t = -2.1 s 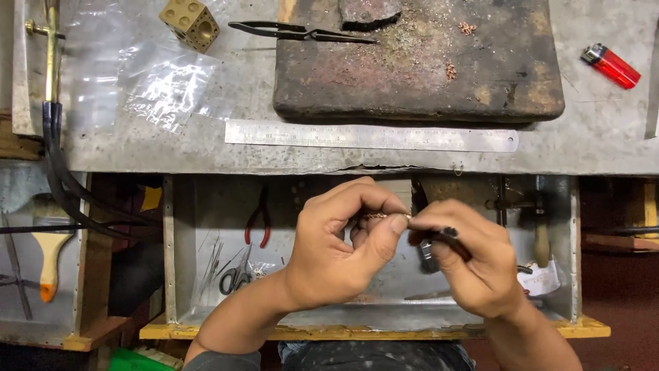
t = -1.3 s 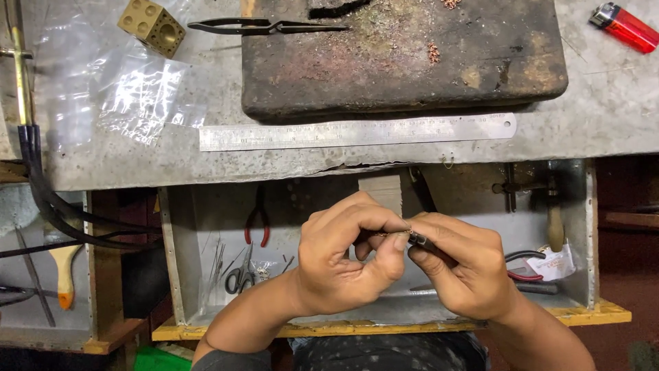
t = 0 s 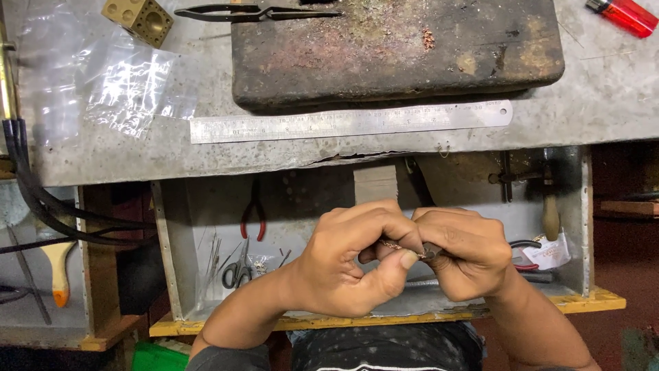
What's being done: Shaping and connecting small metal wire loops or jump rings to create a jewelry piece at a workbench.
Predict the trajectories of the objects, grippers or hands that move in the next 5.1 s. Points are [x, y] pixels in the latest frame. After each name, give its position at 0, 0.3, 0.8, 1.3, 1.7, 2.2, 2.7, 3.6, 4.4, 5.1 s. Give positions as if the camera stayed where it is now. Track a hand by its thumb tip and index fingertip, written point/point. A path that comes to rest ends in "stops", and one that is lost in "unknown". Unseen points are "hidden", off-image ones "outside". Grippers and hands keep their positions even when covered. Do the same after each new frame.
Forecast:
small copper chain piece: [404, 248] [409, 259] [411, 263] [416, 251] [416, 239] [427, 243] [382, 231] [398, 231] stops
flat pliers with dark red handles: [433, 251] [437, 260] [441, 264] [455, 200] [429, 201] stops
left hand: [413, 252]/[412, 250] [415, 261]/[414, 266] [419, 267]/[419, 273] [406, 248]/[415, 244] [417, 242]/[428, 240] [420, 249]/[426, 241] [380, 234]/[383, 219] [372, 238]/[381, 220] [362, 229]/[380, 221] [379, 238]/[388, 227]
right hand: [418, 241]/[407, 240] [420, 246]/[409, 253] [421, 251]/[404, 259] [452, 214]/[465, 204] [433, 250]/[435, 242] [451, 229]/[460, 231] [423, 221]/[422, 213] [412, 235]/[420, 218] [411, 232]/[448, 201] [420, 230]/[481, 234]

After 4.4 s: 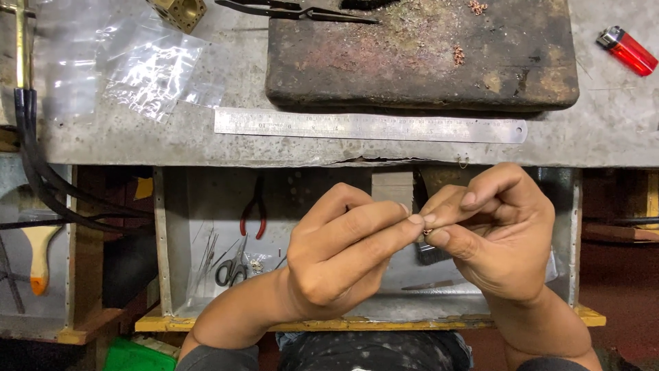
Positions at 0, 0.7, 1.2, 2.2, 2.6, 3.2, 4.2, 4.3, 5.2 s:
small copper chain piece: [426, 232] [429, 234] [426, 239] [430, 236] [426, 232] [434, 229] [412, 218] [408, 218] [419, 221]
left hand: [400, 228]/[418, 221] [418, 238]/[423, 228] [423, 241]/[418, 224] [418, 230]/[426, 225] [412, 212]/[420, 224] [426, 234]/[430, 223] [406, 217]/[407, 226] [403, 215]/[403, 225] [416, 227]/[419, 224]
right hand: [437, 236]/[472, 208] [444, 234]/[506, 242] [438, 241]/[485, 233] [432, 235]/[430, 223] [428, 234]/[427, 235] [439, 229]/[443, 233] [462, 207]/[472, 198] [488, 191]/[492, 199] [504, 271]/[488, 258]

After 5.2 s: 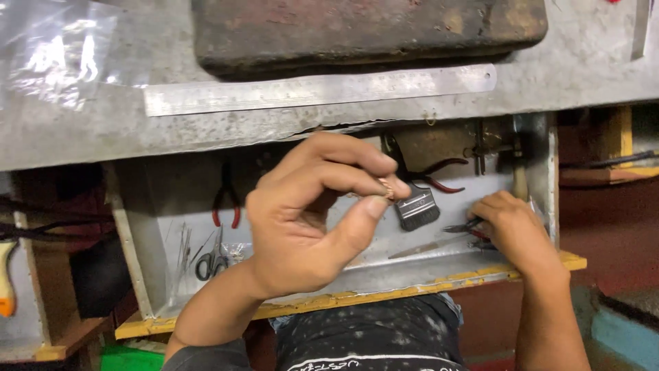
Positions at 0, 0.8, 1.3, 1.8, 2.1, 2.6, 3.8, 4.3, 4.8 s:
small copper chain piece: [387, 190] [427, 181] [429, 180] [431, 183] [429, 183] [430, 183] [429, 185] [431, 183] [429, 175]
pointed pliers with black and red handles: [472, 226] [439, 188] [437, 182] [437, 187] [434, 188] [433, 186] stops
left hand: [384, 196]/[387, 192] [421, 191]/[424, 183] [422, 190]/[421, 183] [422, 194]/[423, 184] [421, 197]/[422, 187] [415, 196]/[419, 183] [412, 202]/[420, 187] [412, 197]/[425, 184] [408, 197]/[420, 176]
right hand: [488, 228]/[472, 218] [421, 186]/[419, 179] [412, 191]/[403, 182] [412, 191]/[408, 194] [411, 193]/[410, 197] [409, 194]/[411, 196] [423, 185]/[419, 195] [426, 182]/[422, 193] [420, 186]/[410, 192]

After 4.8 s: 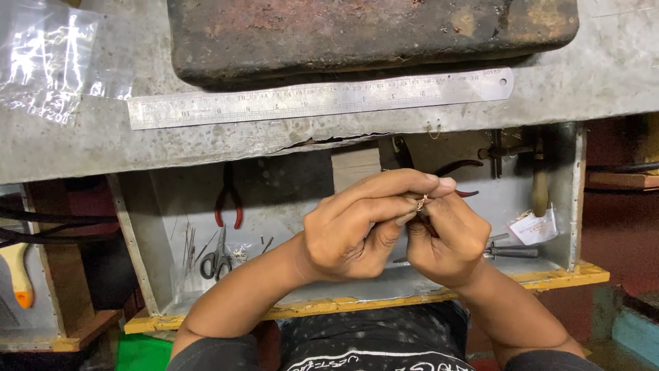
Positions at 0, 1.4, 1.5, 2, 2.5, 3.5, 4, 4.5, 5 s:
small copper chain piece: [421, 204] [415, 209] [433, 228] [442, 244] [438, 236] [337, 245] [367, 208] [400, 208] [398, 210]
flat pliers with dark red handles: [455, 173] [455, 173] [455, 173] [455, 173] [455, 173] [442, 189] [440, 226] [419, 211] [418, 212]
pointed pliers with black and red handles: [424, 213] [464, 239] [491, 243] [508, 257] [487, 253] [478, 151] stops
left hand: [395, 229]/[412, 203] [407, 209]/[414, 208] [420, 230]/[429, 228] [440, 253]/[436, 246] [433, 241]/[436, 236] [322, 249]/[332, 250] [359, 215]/[360, 211] [389, 210]/[390, 200] [385, 218]/[387, 203]
right hand: [421, 200]/[410, 206] [434, 233]/[428, 212] [452, 234]/[455, 217] [445, 237]/[449, 236] [445, 225]/[441, 229] [444, 182]/[435, 168] [420, 232]/[410, 205] [410, 203]/[400, 184] [426, 190]/[400, 180]

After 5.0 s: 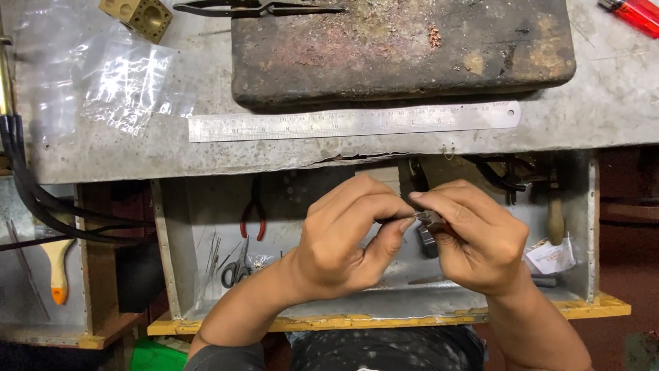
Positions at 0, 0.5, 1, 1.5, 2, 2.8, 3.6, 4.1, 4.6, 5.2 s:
small copper chain piece: [416, 215] [423, 228] [426, 254] [425, 262] [383, 233] [359, 235] [430, 224] [435, 227] stops
flat pliers with dark red handles: [433, 221] [437, 231] [441, 250] [444, 251] [439, 211] [448, 194] stops
left hand: [405, 220]/[406, 210] [410, 240]/[416, 222] [405, 263]/[421, 250] [410, 261]/[421, 257] [373, 233]/[377, 231] [346, 237]/[353, 236] [428, 219]/[431, 221] [428, 224]/[434, 227] [430, 231]/[435, 229] [430, 231]/[439, 230]
right hand: [442, 206]/[418, 195] [451, 219]/[420, 213] [444, 232]/[421, 240] [437, 254]/[419, 252] [461, 228]/[458, 219] outside [439, 218]/[434, 225] [439, 218]/[434, 226] [439, 206]/[436, 226] [450, 214]/[437, 230]

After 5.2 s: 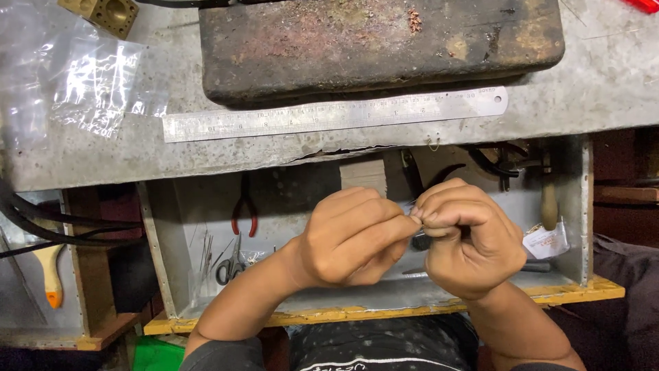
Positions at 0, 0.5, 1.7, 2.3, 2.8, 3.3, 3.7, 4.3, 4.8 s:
small copper chain piece: [419, 227] [418, 228] [371, 201] [365, 205] [377, 212] [402, 235] [403, 240] stops
pointed pliers with black and red handles: [492, 162] [492, 162] [490, 160] [492, 168] [469, 206] [431, 238] [429, 242] stops
left hand: [413, 228]/[423, 225] [408, 227]/[420, 232] [364, 198]/[361, 209] [360, 202]/[358, 210] [367, 213]/[369, 214] [387, 247]/[394, 235] [392, 251]/[396, 238] [395, 255]/[399, 244] [386, 279]/[394, 241]
right hand: [434, 208]/[423, 224] [431, 216]/[422, 225] [461, 170]/[462, 145] [497, 176]/[517, 183] [425, 227]/[417, 190] [408, 226]/[393, 214] [404, 231]/[391, 221] [411, 228]/[393, 219] [415, 223]/[393, 217]

